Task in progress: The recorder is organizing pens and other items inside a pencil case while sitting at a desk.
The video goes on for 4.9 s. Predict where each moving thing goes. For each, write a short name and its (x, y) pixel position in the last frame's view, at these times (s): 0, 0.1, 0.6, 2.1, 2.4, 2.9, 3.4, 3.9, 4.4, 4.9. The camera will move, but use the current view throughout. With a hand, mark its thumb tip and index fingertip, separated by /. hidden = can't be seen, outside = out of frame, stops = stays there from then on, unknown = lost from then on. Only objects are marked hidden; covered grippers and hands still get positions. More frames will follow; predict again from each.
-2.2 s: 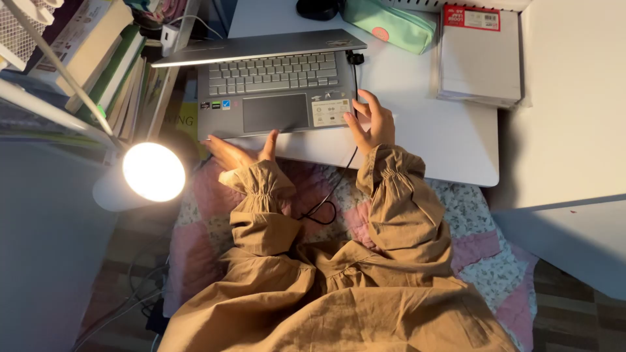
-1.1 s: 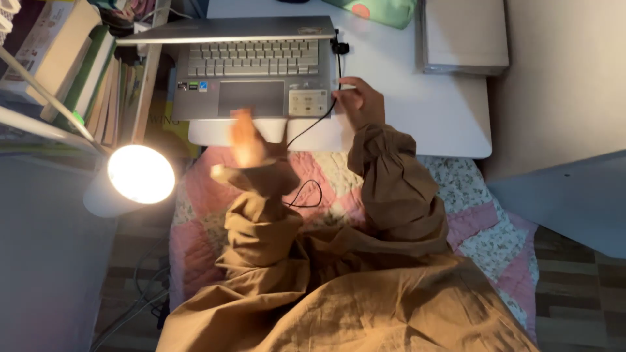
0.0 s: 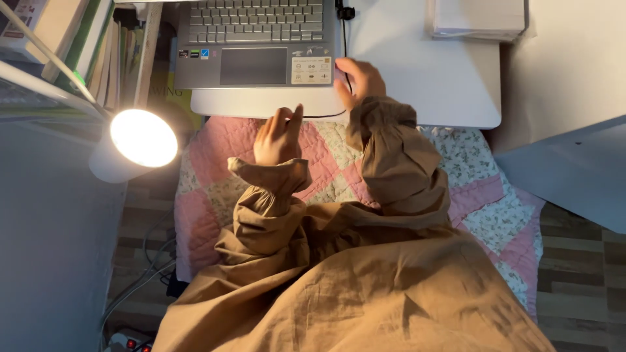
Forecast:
black charging cable: (313, 116) (317, 117) (313, 137) (257, 105) (231, 113) stops
left hand: (290, 123)/(298, 105) (299, 125)/(306, 103) (316, 143)/(313, 140) (312, 117)/(303, 103) (372, 83)/(373, 76) (377, 64)/(374, 40) (376, 62)/(376, 52) (376, 64)/(375, 60) (374, 69)/(375, 65) (386, 64)/(386, 57)
right hand: (336, 81)/(339, 59) (334, 92)/(341, 68) (325, 118)/(333, 121) (341, 113)/(346, 94) (375, 88)/(387, 63) (376, 33)/outside outside outside (469, 6)/outside (490, 1)/outside

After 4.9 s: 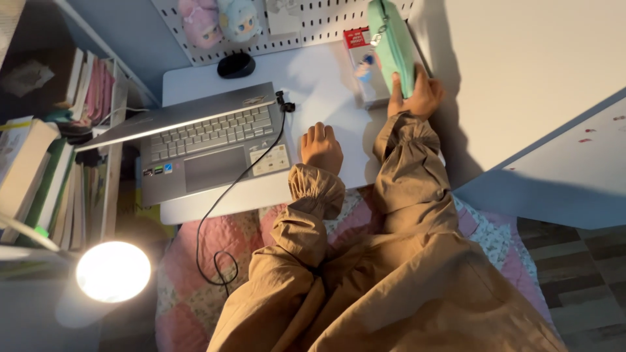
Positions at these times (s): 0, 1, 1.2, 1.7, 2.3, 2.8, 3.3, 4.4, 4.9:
mint green pencil case: (392, 47) (391, 61) stops
black computer mouse: (236, 66) (236, 66) (236, 66) (236, 66) (228, 63) (225, 70) (233, 68) (293, 86) (315, 106)
left hand: (330, 139)/(327, 134) (335, 137)/(331, 133) (330, 137)/(326, 134) (314, 142)/(306, 132) (301, 137)/(289, 125) (296, 136)/(286, 127) (299, 137)/(288, 128) (307, 148)/(296, 142) (313, 144)/(303, 138)
right hand: (394, 73)/(413, 62) (361, 92)/(366, 77) (324, 105)/(322, 95) (289, 96)/(291, 76) (246, 77)/(242, 50) (237, 88)/(230, 58) (245, 83)/(236, 58) (296, 96)/(304, 71) (310, 113)/(326, 93)

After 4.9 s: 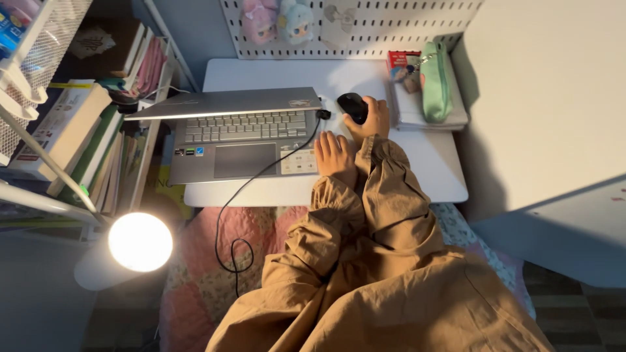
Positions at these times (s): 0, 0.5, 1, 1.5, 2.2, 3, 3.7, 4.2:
silver laptop: (245, 137) (245, 137) (245, 137) (245, 137) (245, 137) (258, 136) (286, 124) (286, 118)
black computer mouse: (353, 108) (369, 135) (395, 144) stops
left hand: (345, 143)/(336, 136) (350, 146)/(343, 141) (343, 148)/(339, 143) (327, 149)/(320, 138) (228, 155)/(182, 154) (244, 149)/(193, 159) (279, 144)/(214, 141) (316, 163)/(274, 149)
right hand: (345, 115)/(363, 98) (363, 142)/(385, 127) (384, 151)/(409, 141) (393, 154)/(409, 141) (284, 169)/(314, 126) (300, 150)/(320, 122) (322, 144)/(361, 120) (323, 147)/(377, 121)

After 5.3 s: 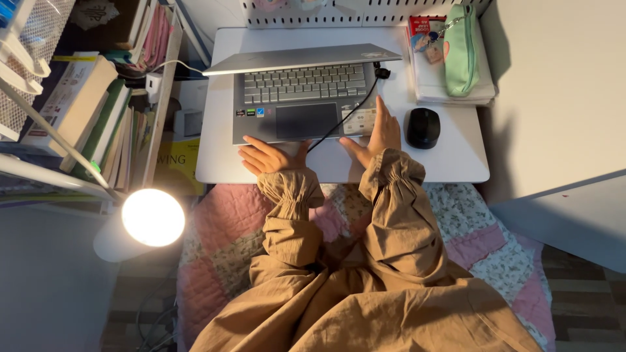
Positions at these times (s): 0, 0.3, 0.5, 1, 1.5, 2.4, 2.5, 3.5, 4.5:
silver laptop: (305, 98) (303, 90) (303, 87) (303, 76) stops
black charging cable: (318, 144) (318, 144) (318, 144) (318, 144) (318, 144) (340, 179) (336, 182) (339, 167) (366, 144)
left hand: (309, 134)/(244, 137) (306, 128)/(240, 126) (307, 123)/(241, 121) (307, 112)/(246, 110) (322, 129)/(294, 123) (286, 121)/(242, 126) (304, 124)/(261, 125) (270, 119)/(223, 124) (289, 125)/(250, 125)
right hand: (343, 139)/(382, 95) (346, 135)/(384, 93) (346, 129)/(383, 91) (343, 117)/(379, 86) (345, 112)/(379, 84) (379, 114)/(391, 88) (381, 114)/(390, 89) (371, 115)/(372, 97) (391, 125)/(442, 105)

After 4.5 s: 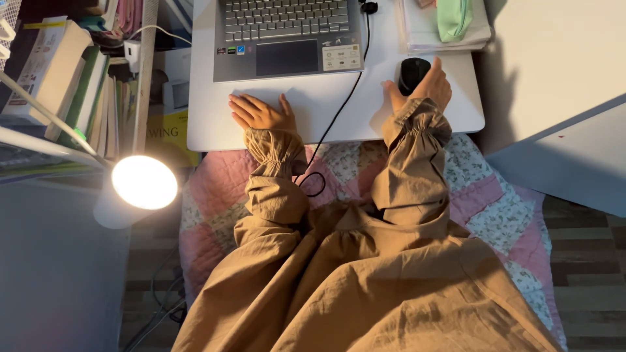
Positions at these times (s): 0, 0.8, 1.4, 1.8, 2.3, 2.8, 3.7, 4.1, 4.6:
mint green pencil case: (454, 15) (454, 15) (454, 15) (454, 15) (454, 15) (454, 15) (446, 58) (414, 91) (407, 92)
black computer mouse: (415, 77) (407, 67) (403, 72) (349, 87) (318, 96) stops
left hand: (280, 91)/(239, 93) (349, 98)/(341, 78) (360, 109)/(353, 93) (324, 121)/(314, 101) (325, 109)/(306, 88) (350, 111)/(316, 78) (337, 104)/(303, 78) (359, 112)/(354, 76) (363, 115)/(358, 93)
right hand: (388, 84)/(443, 58) (425, 59)/(408, 50) (393, 78)/(406, 58) (336, 103)/(364, 64) (324, 110)/(322, 79) (426, 46)/(476, 32) (469, 78)/(475, 69) (435, 87)/(436, 79) (366, 105)/(381, 100)

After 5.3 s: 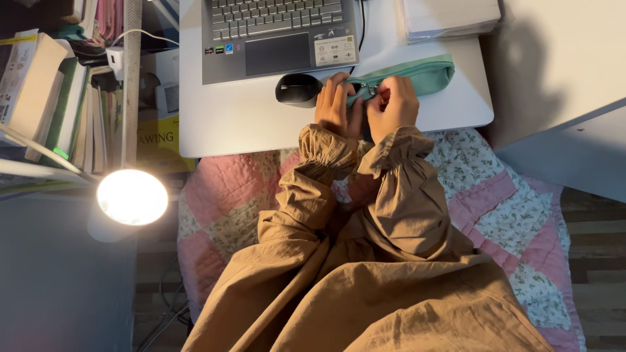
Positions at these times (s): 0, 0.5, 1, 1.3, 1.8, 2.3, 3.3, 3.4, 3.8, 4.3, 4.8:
mint green pencil case: (399, 81) (392, 91) (390, 94) (380, 97) (377, 94) (388, 95) (392, 97) (390, 97) (385, 99) (382, 107) (382, 115)
red and white pen: hidden hidden hidden hidden (378, 84) (440, 75) (408, 72) (411, 74) (473, 65) (451, 72) (431, 76)
left hand: (358, 100)/(350, 89) (352, 112)/(342, 110) (354, 102)/(345, 104) (353, 96)/(346, 100) (353, 114)/(352, 89) (354, 116)/(355, 93) (354, 117)/(357, 90) (354, 118)/(357, 90) (348, 114)/(347, 86) (332, 118)/(334, 105) (328, 118)/(333, 108)
right hand: (376, 95)/(382, 89) (457, 75)/(458, 68) (448, 92)/(449, 82) (434, 80)/(437, 68) (396, 103)/(389, 83) (433, 76)/(436, 72) (415, 90)/(417, 70) (423, 87)/(428, 72) (477, 87)/(482, 76) (468, 83)/(474, 74) (447, 82)/(463, 74)

